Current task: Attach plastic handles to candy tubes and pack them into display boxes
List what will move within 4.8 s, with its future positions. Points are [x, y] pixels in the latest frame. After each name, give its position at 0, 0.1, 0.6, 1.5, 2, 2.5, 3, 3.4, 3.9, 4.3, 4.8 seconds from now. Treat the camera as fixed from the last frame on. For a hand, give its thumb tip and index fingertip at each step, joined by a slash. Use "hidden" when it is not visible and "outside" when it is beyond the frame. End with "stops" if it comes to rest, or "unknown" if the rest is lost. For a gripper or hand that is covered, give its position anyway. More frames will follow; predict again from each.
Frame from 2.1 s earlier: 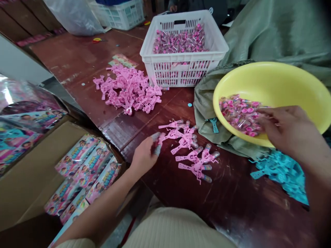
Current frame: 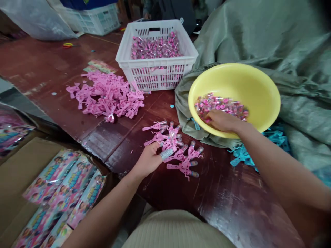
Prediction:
pink plastic handle: [165, 145] [165, 146] [175, 150] [174, 148] [174, 149] hidden hidden hidden hidden hidden hidden
clear candy tube with pink cap: [171, 137] [171, 137] [182, 141] [181, 139] [182, 145] hidden hidden hidden hidden hidden hidden
clear candy tube with pink cap: hidden [216, 111] [189, 153] [189, 149] [181, 150] hidden hidden hidden hidden hidden hidden
pink plastic handle: hidden hidden hidden hidden hidden hidden [128, 103] [135, 124] [160, 147] [168, 156] [168, 159]
clear candy tube with pink cap: hidden hidden hidden hidden hidden hidden hidden [155, 113] [172, 141] [177, 153] [176, 159]
left hand: [175, 152]/[174, 150] [174, 153]/[173, 152] [179, 156]/[181, 152] [181, 154]/[178, 147] [174, 154]/[176, 144] [157, 139]/[145, 118] [135, 112]/[130, 100] [130, 122]/[134, 121] [160, 153]/[161, 157] [157, 166]/[167, 163] [159, 167]/[167, 161]
right hand: [203, 121]/[207, 119] [208, 118]/[206, 114] [187, 157]/[182, 151] [189, 151]/[186, 151] [203, 119]/[200, 129] [150, 102]/[144, 95] [144, 99]/[145, 96] [153, 114]/[153, 113] [171, 147]/[166, 138] [177, 158]/[170, 152] [174, 164]/[173, 161]

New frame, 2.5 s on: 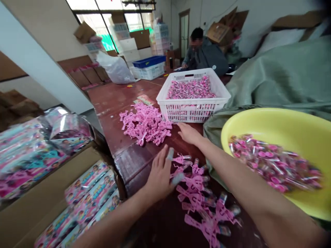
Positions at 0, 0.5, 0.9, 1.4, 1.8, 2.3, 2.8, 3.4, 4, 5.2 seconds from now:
pink plastic handle: hidden [160, 129] [162, 153] [183, 188] [192, 204] [191, 208] [170, 182] [168, 180] [177, 193] hidden
clear candy tube with pink cap: hidden hidden [183, 146] [198, 185] [203, 205] [201, 212] [177, 173] [173, 171] [183, 184] hidden
clear candy tube with pink cap: hidden hidden hidden hidden hidden hidden hidden [184, 181] [191, 199] hidden
left hand: [181, 174]/[172, 149] [164, 138]/[162, 127] [158, 149]/[162, 149] [182, 197]/[182, 201] [177, 211]/[190, 213] [178, 213]/[190, 209] [174, 195]/[175, 188] [175, 190]/[178, 183] [181, 206]/[183, 198] [169, 144]/[168, 143]
right hand: [179, 133]/[175, 126] [174, 128]/[175, 125] [180, 147]/[181, 145] [196, 193]/[191, 180] [203, 214]/[195, 200] [197, 219]/[196, 212] [235, 147]/[237, 145] [183, 189]/[183, 166] [191, 208]/[183, 196] [235, 157]/[236, 153]

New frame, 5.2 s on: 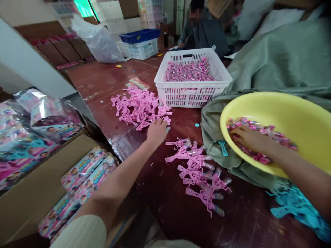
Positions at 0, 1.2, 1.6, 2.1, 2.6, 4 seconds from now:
pink plastic handle: [164, 121] [194, 176] [192, 183] [193, 182] hidden [190, 174]
clear candy tube with pink cap: hidden [207, 176] [203, 181] [202, 182] hidden [198, 168]
left hand: [168, 129]/[168, 128] [195, 183]/[194, 185] [190, 186]/[193, 190] [184, 186]/[193, 184] unknown
right hand: [231, 139]/[232, 136] [210, 185]/[202, 169] [208, 187]/[199, 177] [201, 188]/[196, 180] [206, 186]/[200, 175] [200, 187]/[198, 181]

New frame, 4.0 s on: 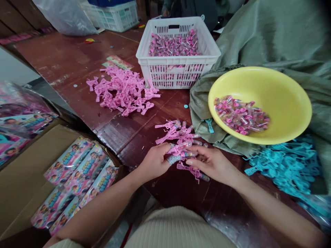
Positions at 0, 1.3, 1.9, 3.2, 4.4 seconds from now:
pink plastic handle: hidden [149, 109] [179, 130] [173, 140] hidden
clear candy tube with pink cap: hidden hidden [203, 129] [180, 132] hidden
left hand: [177, 156]/[170, 160] [165, 117]/[161, 107] [172, 131]/[175, 133] [182, 147]/[181, 145] [130, 110]/[125, 105]

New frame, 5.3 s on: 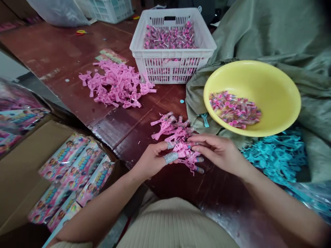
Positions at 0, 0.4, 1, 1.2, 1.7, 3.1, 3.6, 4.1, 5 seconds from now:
pink plastic handle: [179, 147] [182, 151] [175, 138] [171, 137] [177, 143] hidden hidden hidden hidden
clear candy tube with pink cap: [194, 145] [191, 150] [183, 132] [178, 130] [182, 134] hidden hidden hidden hidden
pink plastic handle: hidden hidden hidden hidden hidden [129, 98] [134, 115] [174, 146] [169, 158]
clear candy tube with pink cap: hidden hidden hidden hidden hidden hidden [228, 101] [185, 143] [178, 155]
left hand: [180, 155]/[180, 152] [179, 154]/[184, 156] [171, 145]/[171, 149] [170, 142]/[168, 147] [185, 150]/[184, 145] [137, 100]/[132, 95] [132, 120]/[139, 110] [166, 154]/[166, 157] [167, 162]/[171, 163]
right hand: [193, 150]/[188, 140] [192, 152]/[188, 149] [216, 115]/[215, 118] [226, 121]/[228, 123] [198, 149]/[192, 141] [224, 103]/[223, 97] [216, 110]/[219, 97] [182, 150]/[177, 140] [177, 160]/[171, 152]

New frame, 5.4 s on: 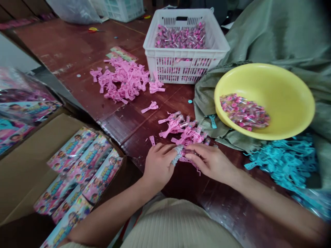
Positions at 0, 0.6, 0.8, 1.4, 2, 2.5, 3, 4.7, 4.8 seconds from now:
pink plastic handle: [182, 152] [173, 138] [174, 140] [187, 151] [189, 136] hidden hidden hidden hidden
clear candy tube with pink cap: [190, 151] [179, 130] [180, 132] [198, 147] [197, 126] hidden hidden hidden hidden
clear candy tube with pink cap: hidden hidden [246, 113] [200, 156] [202, 136] hidden hidden hidden hidden
pink plastic handle: [153, 141] [153, 141] [153, 141] [153, 141] [153, 141] [154, 153] [171, 148] [174, 140] [182, 142]
clear candy tube with pink cap: hidden hidden hidden hidden hidden hidden [211, 137] [178, 133] [186, 135]
clear candy tube with pink cap: hidden hidden hidden hidden hidden hidden hidden [243, 108] [212, 146]
left hand: [168, 159]/[179, 153] [178, 145]/[178, 141] [183, 148]/[181, 143] [186, 155]/[184, 158] [190, 140]/[186, 129] [148, 152]/[160, 147] [169, 151]/[171, 154] [180, 148]/[178, 145] [189, 151]/[185, 149]
right hand: [185, 156]/[181, 154] [246, 120]/[244, 120] [237, 123]/[234, 116] [200, 161]/[194, 157] [211, 133]/[209, 138] [238, 118]/[245, 121] [215, 140]/[210, 133] [233, 116]/[231, 112] [212, 148]/[208, 140]

